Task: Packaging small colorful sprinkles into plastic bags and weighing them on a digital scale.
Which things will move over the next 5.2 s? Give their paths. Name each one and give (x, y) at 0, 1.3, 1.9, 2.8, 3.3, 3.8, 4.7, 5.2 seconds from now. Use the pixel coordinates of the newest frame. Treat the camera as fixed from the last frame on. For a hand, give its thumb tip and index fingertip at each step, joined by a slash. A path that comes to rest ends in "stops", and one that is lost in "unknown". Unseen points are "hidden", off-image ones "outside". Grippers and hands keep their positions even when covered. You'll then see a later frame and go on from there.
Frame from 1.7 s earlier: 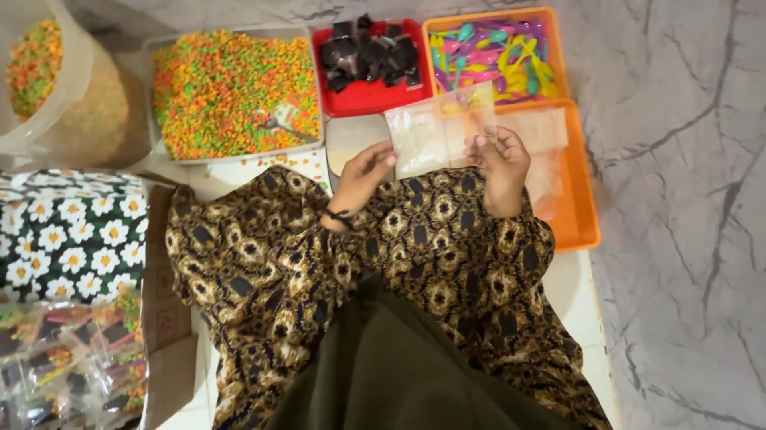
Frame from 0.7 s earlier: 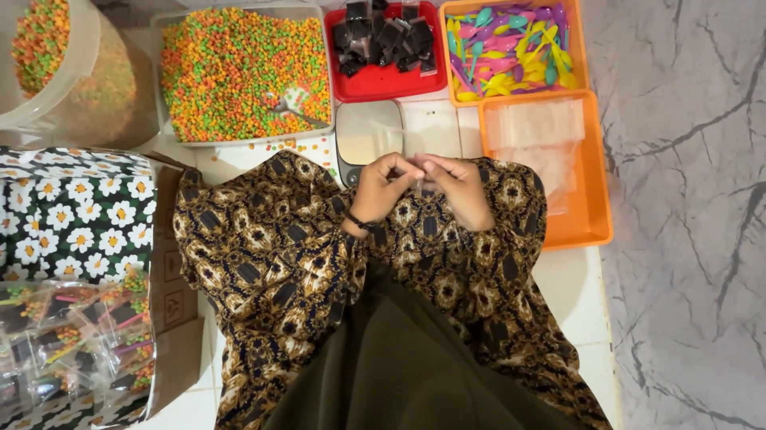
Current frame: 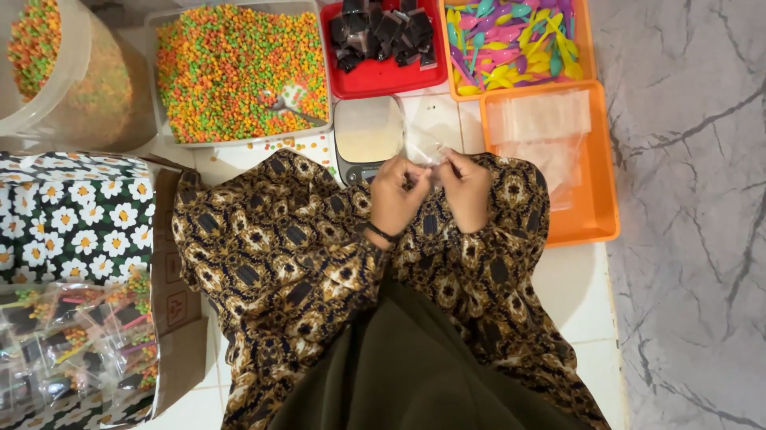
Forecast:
small clear plastic bag: (424, 148) (418, 159) (395, 140) (391, 170) (383, 176) (375, 184) (301, 155) (196, 115)
small pink plastic spoon: hidden hidden hidden (396, 157) (382, 164) (354, 163) (307, 160) (207, 122)
left hand: (429, 171)/(423, 176) (428, 180)/(427, 122) (418, 161)/(393, 108) (408, 187)/(389, 128) (401, 186)/(375, 132) (402, 193)/(375, 140) (333, 164)/(294, 119) (221, 109)/(161, 102)
right hand: (443, 165)/(441, 148) (427, 158)/(427, 151) (473, 100)/(473, 102) (390, 157)/(403, 154) (398, 158)/(401, 146) (374, 176)/(372, 169) (337, 159)/(328, 148) (330, 115)/(329, 108)

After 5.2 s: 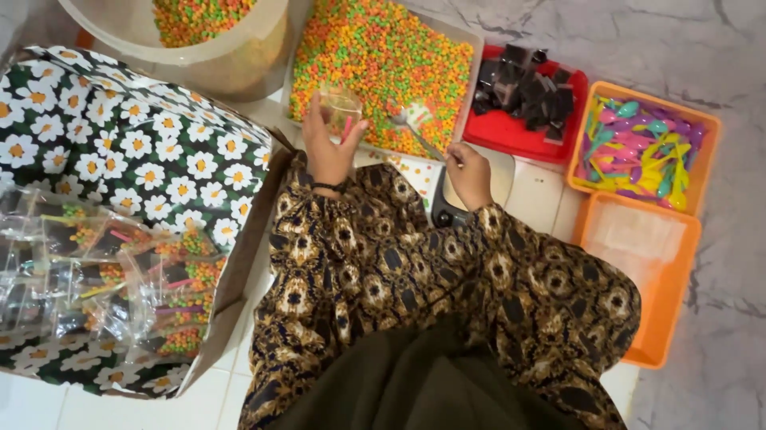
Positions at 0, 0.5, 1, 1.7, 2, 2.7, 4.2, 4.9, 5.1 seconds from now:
small clear plastic bag: (340, 116) (345, 105) (342, 109) (359, 115) (374, 118) (359, 106) (371, 110) (360, 107) (361, 108)
small pink plastic spoon: (347, 127) (339, 110) (337, 112) (319, 140) (330, 139) hidden hidden hidden hidden
metal spoon: (415, 133) (415, 128) (431, 106) (438, 108) (434, 102) (439, 85) (407, 90) (399, 135) (411, 121)
left hand: (367, 121)/(313, 90) (361, 111)/(327, 87) (355, 107)/(331, 91) (380, 124)/(359, 90) (390, 135)/(371, 93) (372, 110)/(342, 81) (385, 124)/(351, 86) (381, 114)/(339, 87) (376, 116)/(342, 86)
right hand: (448, 155)/(449, 147) (431, 151)/(433, 144) (466, 103)/(463, 102) (472, 100)/(465, 105) (482, 90)/(473, 97) (489, 92)/(479, 90) (454, 101)/(449, 96) (423, 131)/(419, 134) (445, 123)/(447, 122)

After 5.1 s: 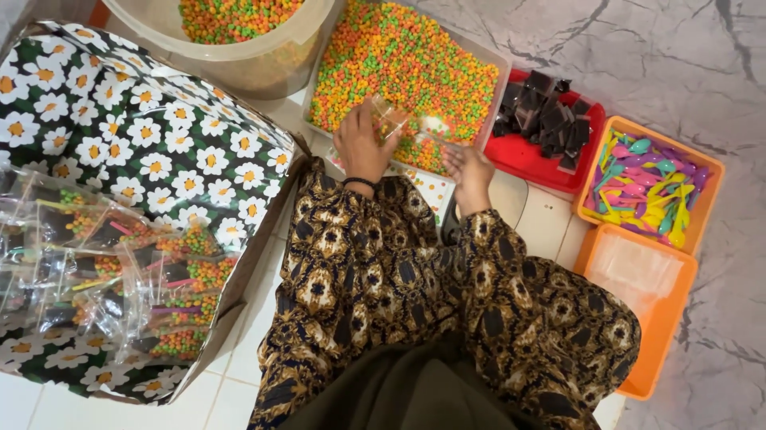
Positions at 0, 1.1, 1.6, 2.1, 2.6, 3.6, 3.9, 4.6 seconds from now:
small clear plastic bag: (384, 122) (369, 110) (389, 123) (389, 122) (391, 139) (516, 232) (516, 224) (483, 207)
small pink plastic spoon: hidden hidden hidden hidden hidden (510, 230) (509, 219) (479, 204)
metal spoon: (431, 139) (445, 131) (439, 128) (433, 116) (440, 139) stops
left hand: (398, 132)/(368, 99) (391, 122)/(347, 90) (400, 137)/(370, 98) (408, 135)/(372, 95) (418, 164)/(372, 110) (453, 277)/(439, 248) (469, 298)/(448, 270) (465, 285)/(442, 265)
right hand: (465, 144)/(466, 143) (471, 146)/(470, 143) (479, 141)/(477, 142) (481, 140)/(476, 132) (483, 156)/(478, 160) (556, 238)/(558, 235) (545, 239)/(546, 234) (525, 224)/(516, 225)

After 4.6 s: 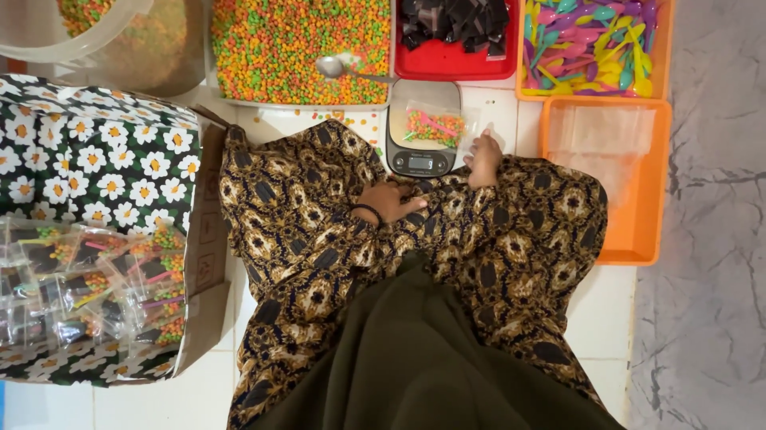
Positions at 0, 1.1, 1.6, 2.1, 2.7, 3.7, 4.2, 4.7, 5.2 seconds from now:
small clear plastic bag: (440, 127) (413, 130) (301, 71) (261, 71) (279, 76) (284, 69) (365, 123) (443, 117) (431, 117)
left hand: (426, 200)/(408, 193) (426, 170)/(392, 110) (326, 93)/(272, 48) (275, 65)/(221, 50) (289, 80)/(247, 52) (296, 73)/(250, 45) (389, 145)/(353, 89) (368, 137)/(342, 115) (367, 143)/(344, 121)
right hand: (485, 128)/(480, 134) (432, 143)/(436, 131) (406, 92)/(409, 82) (394, 73)/(403, 69) (381, 77)/(376, 72) (396, 82)/(396, 78) (368, 117)/(376, 110) (475, 117)/(478, 121) (468, 125)/(464, 136)

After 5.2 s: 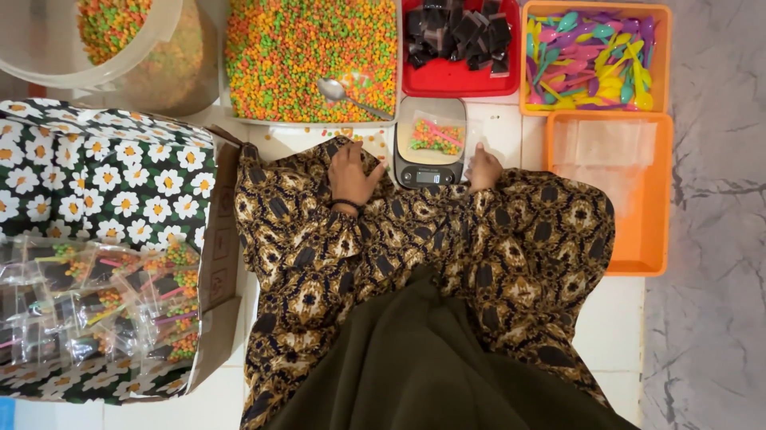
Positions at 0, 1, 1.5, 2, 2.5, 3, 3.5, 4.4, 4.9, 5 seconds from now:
small clear plastic bag: (442, 135) (437, 141) (412, 126) (356, 116) (365, 125) (389, 156) (410, 173) (415, 183) stops
small dark chocolate sachet: hidden hidden hidden (467, 58) (476, 45) (438, 147) (440, 162) (445, 184) stops
left hand: (383, 162)/(359, 142) (411, 177)/(393, 135) (421, 148)/(403, 98) (373, 125)/(339, 85) (380, 134)/(349, 97) (418, 170)/(377, 124) (427, 195)/(406, 147) (428, 206)/(413, 154) stops
right hand: (479, 143)/(474, 153) (466, 153)/(471, 144) (458, 120)/(458, 114) (441, 79)/(454, 57) (492, 47)/(488, 47) (440, 149)/(443, 127) (447, 154)/(447, 152) (453, 175)/(443, 171) (458, 173)/(454, 167) (458, 176)/(450, 174)

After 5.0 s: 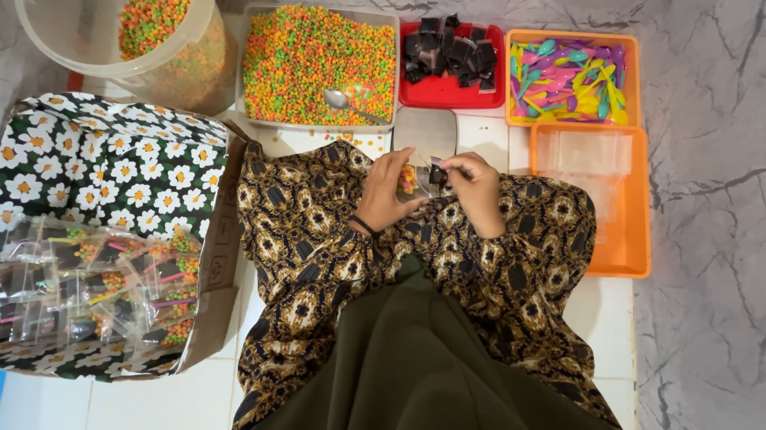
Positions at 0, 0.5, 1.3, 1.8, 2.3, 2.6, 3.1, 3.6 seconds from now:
small clear plastic bag: (412, 179) (417, 184) (420, 180) (421, 203) (427, 198) (430, 199) (427, 202) (411, 197)
small pink plastic spoon: hidden hidden hidden (423, 199) (427, 199) (430, 200) (427, 202) (405, 199)
small dark chocolate sachet: (438, 174) (429, 181) (419, 174) (430, 186) (435, 183) (438, 184) (434, 189) (418, 179)
left hand: (426, 202)/(414, 149) (426, 204)/(425, 155) (429, 196)/(420, 149) (433, 180)/(432, 167) (435, 171)/(434, 166) (437, 174)/(437, 170) (437, 179)/(436, 172) (408, 168)/(410, 166)
right hand: (451, 168)/(444, 165) (440, 183)/(431, 178) (426, 182)/(429, 168) (435, 184)/(431, 175) (445, 180)/(451, 161) (445, 181)/(450, 166) (439, 184)/(447, 162) (466, 177)/(476, 162)

